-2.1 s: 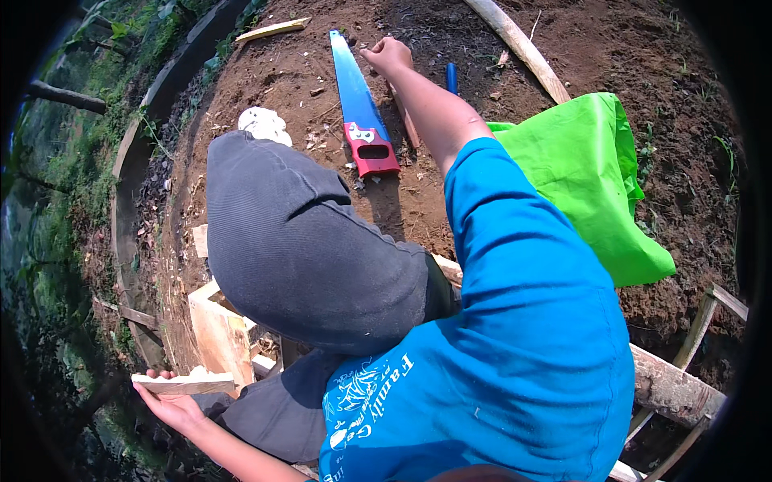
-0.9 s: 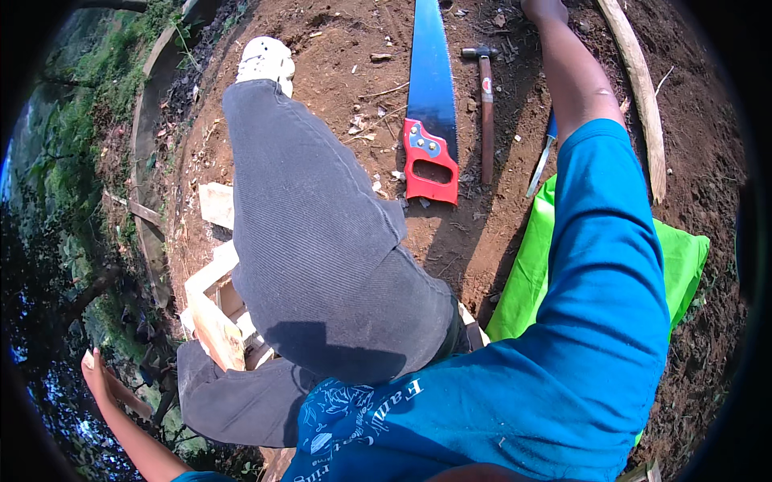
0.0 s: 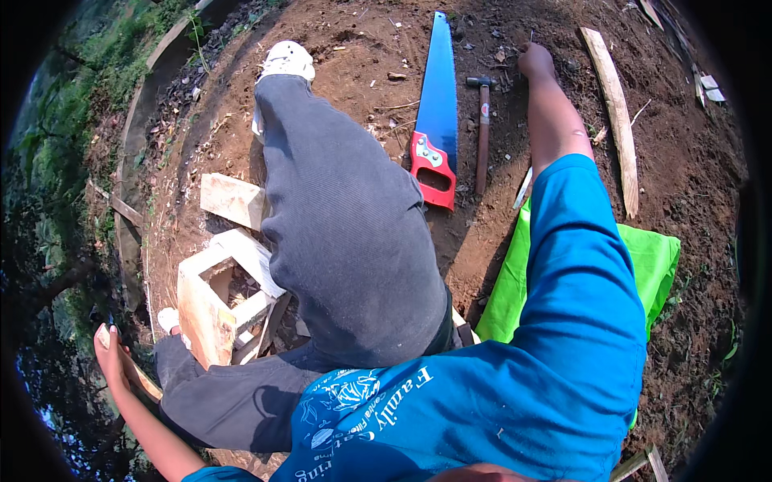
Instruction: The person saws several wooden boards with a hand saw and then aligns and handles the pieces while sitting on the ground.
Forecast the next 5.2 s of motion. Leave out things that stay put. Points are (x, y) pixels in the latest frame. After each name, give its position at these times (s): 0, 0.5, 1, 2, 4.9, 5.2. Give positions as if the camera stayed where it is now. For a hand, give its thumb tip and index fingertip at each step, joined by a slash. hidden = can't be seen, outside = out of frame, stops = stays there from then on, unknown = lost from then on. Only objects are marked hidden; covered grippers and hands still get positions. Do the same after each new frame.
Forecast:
narrow wooden strip: (135, 371) (132, 349) (136, 361) (118, 329) hidden (94, 217)
wooden box-shaped frame: (226, 298) (226, 298) (226, 298) (226, 298) (229, 390) (227, 404)
left hand: (110, 327)/(104, 324) (110, 304)/(104, 300) (113, 316)/(107, 313) (75, 306)/(74, 288) (193, 400)/(199, 405) (171, 401)/(179, 400)
right hand: (522, 54)/(523, 45) (532, 66)/(537, 64) (534, 39)/(538, 34) (531, 61)/(531, 67) unknown

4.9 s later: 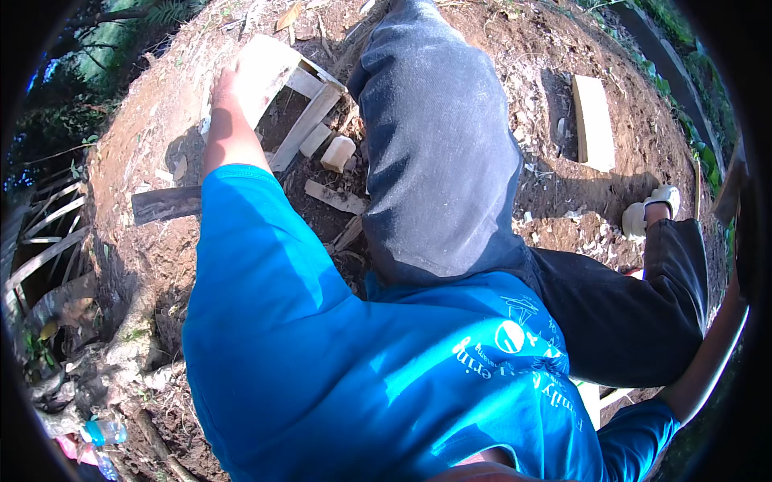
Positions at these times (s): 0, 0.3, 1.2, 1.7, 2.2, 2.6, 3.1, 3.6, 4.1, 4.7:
narrow wooden strip: hidden (735, 175) hidden hidden (695, 228) (695, 227) (694, 223) (692, 225) (690, 224) (672, 171)
wide pale wooden board: (595, 122) (595, 122) (586, 121) (560, 124) (548, 114) (538, 73) (549, 86) (555, 91) (552, 104) (571, 117)
wide pale wooden board: (608, 165) (608, 165) (608, 165) (569, 143) (544, 130) (555, 147) stops
wooden box-shaped frame: (280, 99) (263, 104) (281, 111) (312, 125) stops
left hand: (245, 56)/(235, 66) (234, 26)/(235, 37) (568, 119)/(602, 134) (550, 138)/(569, 106) (543, 130)/(559, 102) (536, 91)/(539, 63) (542, 93)/(551, 74) (547, 95)/(556, 76) (546, 111)/(556, 87) (676, 177)/(660, 181)

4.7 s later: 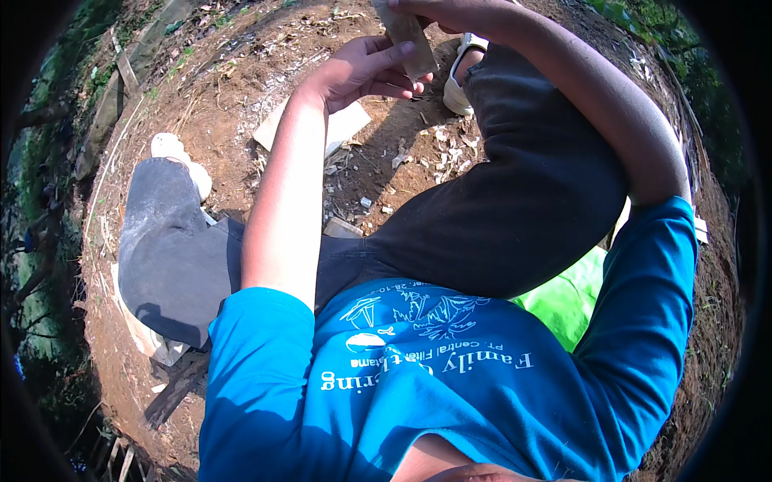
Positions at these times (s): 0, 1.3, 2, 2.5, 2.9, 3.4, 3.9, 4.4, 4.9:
narrow wooden strip: (405, 33) outside (454, 2) (456, 19) (457, 28) (458, 36) (417, 56) (332, 122) (311, 130)
wide pale wooden board: (280, 120) (280, 120) (280, 120) (280, 120) (280, 120) (306, 103) (297, 105) (252, 89) (285, 99)
left hand: (400, 37)/(414, 53) (471, 55)/(468, 40) (439, 35)/(426, 35) (359, 11)/(369, 24) (412, 22)/(404, 22) (288, 122)/(265, 107) (291, 123)/(275, 113) (265, 110)/(247, 104) (289, 126)/(269, 103)
right hand: (387, 4)/(386, 1) outside outside outside outside outside (396, 15)/(421, 18) (342, 122)/(348, 108) (331, 134)/(335, 114)

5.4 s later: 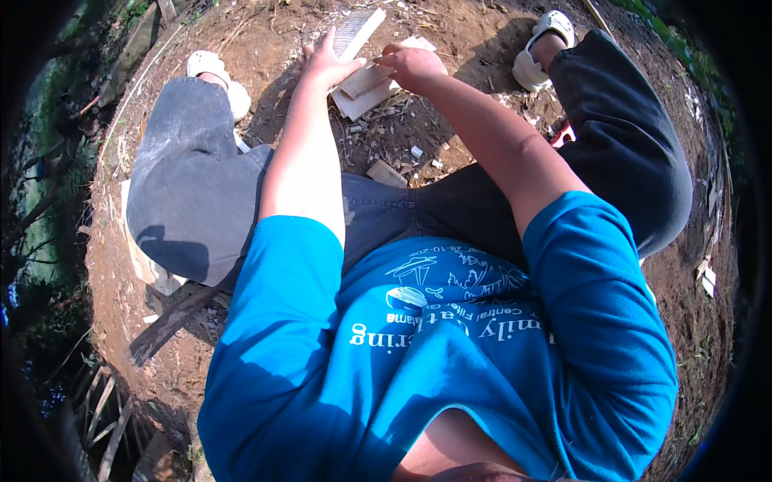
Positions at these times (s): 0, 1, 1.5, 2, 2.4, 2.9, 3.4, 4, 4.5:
narrow wooden strip: (374, 75) (402, 82) (403, 79) (419, 80) (416, 86) (392, 93) (425, 103) stops
wide pale wooden board: (350, 37) (344, 35) (359, 35) (388, 50) (372, 53) (364, 61) (365, 65) (380, 68) (376, 67)
left hand: (361, 64)/(332, 26) (358, 58)/(332, 22) (366, 61)/(346, 20) (394, 76)/(379, 32) (380, 76)/(370, 33) (365, 84)/(357, 37) (351, 84)/(364, 42) (366, 89)/(373, 45) (400, 84)/(387, 35)
right hand: (394, 75)/(375, 60) (438, 51)/(429, 44) (422, 47)/(428, 45) (422, 41)/(425, 36) (419, 43)/(415, 36) (401, 45)/(402, 42) (394, 41)/(395, 42) (402, 45)/(412, 51) (404, 47)/(413, 44)

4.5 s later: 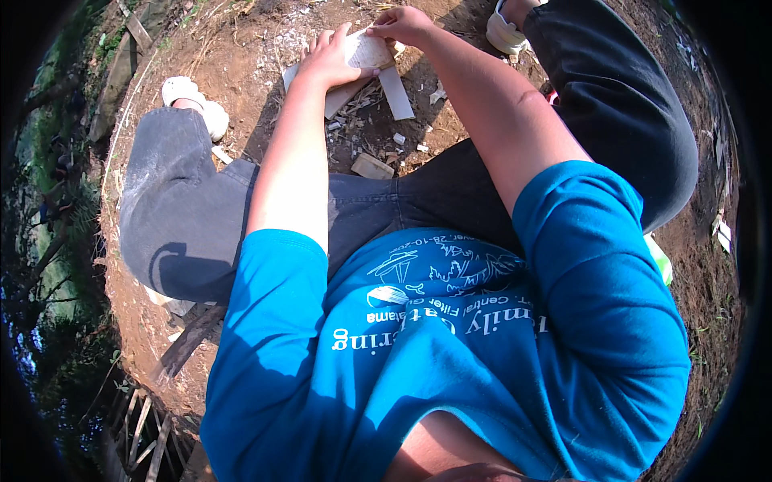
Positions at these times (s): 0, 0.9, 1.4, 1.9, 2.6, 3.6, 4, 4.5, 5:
narrow wooden strip: (394, 89) (394, 89) (394, 89) (394, 89) (394, 89) (386, 68) (384, 73) (378, 65) (383, 79)
wide pale wooden board: (344, 60) (340, 62) (335, 85) (336, 76) (330, 76) (323, 77) (319, 80) (312, 77) (319, 75)
left hand: (371, 73)/(347, 25) (376, 73)/(358, 25) (347, 42)/(343, 44) (354, 55)/(351, 30) (343, 55)/(340, 38) (329, 54)/(325, 40) (330, 54)/(328, 42) (313, 47)/(313, 39) (323, 50)/(325, 41)
right hand: (367, 34)/(377, 29) (379, 51)/(398, 73) (367, 62)/(386, 72) (378, 62)/(386, 71) (372, 74)/(383, 72) (374, 70)/(389, 59) (377, 67)/(392, 67) (381, 48)/(386, 67) (388, 56)/(387, 74)

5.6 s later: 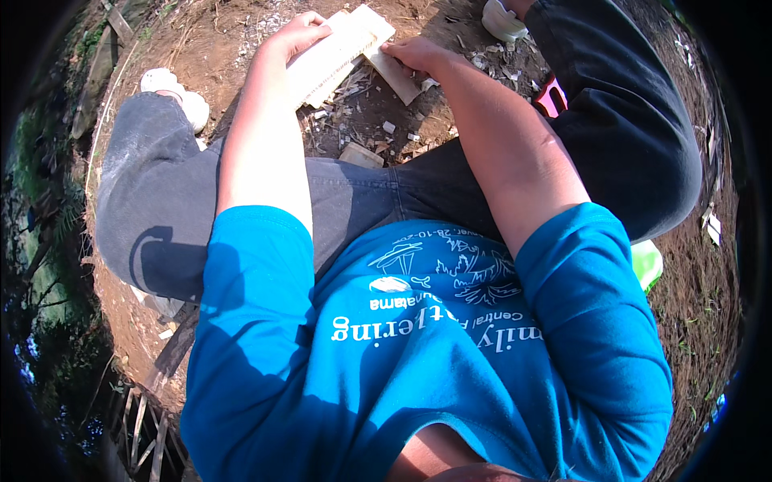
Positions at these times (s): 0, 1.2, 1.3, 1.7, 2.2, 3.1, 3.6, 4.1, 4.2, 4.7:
narrow wooden strip: (390, 69) (387, 71) (387, 71) (386, 71) (369, 85) (369, 85) (355, 118) (349, 82) (345, 83) (350, 89)
wide pale wooden board: (323, 58) (327, 53) (327, 52) (326, 53) (320, 45) (305, 42) (302, 39) (304, 26) stops
left hand: (335, 31)/(331, 25) (337, 26)/(342, 21) (337, 27)/(342, 22) (337, 28)/(346, 23) (340, 20)/(346, 16) (337, 14)/outside (360, 72)/(292, 50) (322, 87)/(306, 39) (322, 84)/(304, 39) (341, 63)/(307, 41)
right hand: (379, 47)/(390, 51) (377, 53)/(384, 55) (377, 53)/(385, 55) (378, 52)/(385, 59) (362, 40)/(383, 55) (344, 53)/(353, 69) (342, 48)/(351, 68) (332, 52)/(338, 70) (330, 54)/(337, 72) (325, 52)/(346, 59)

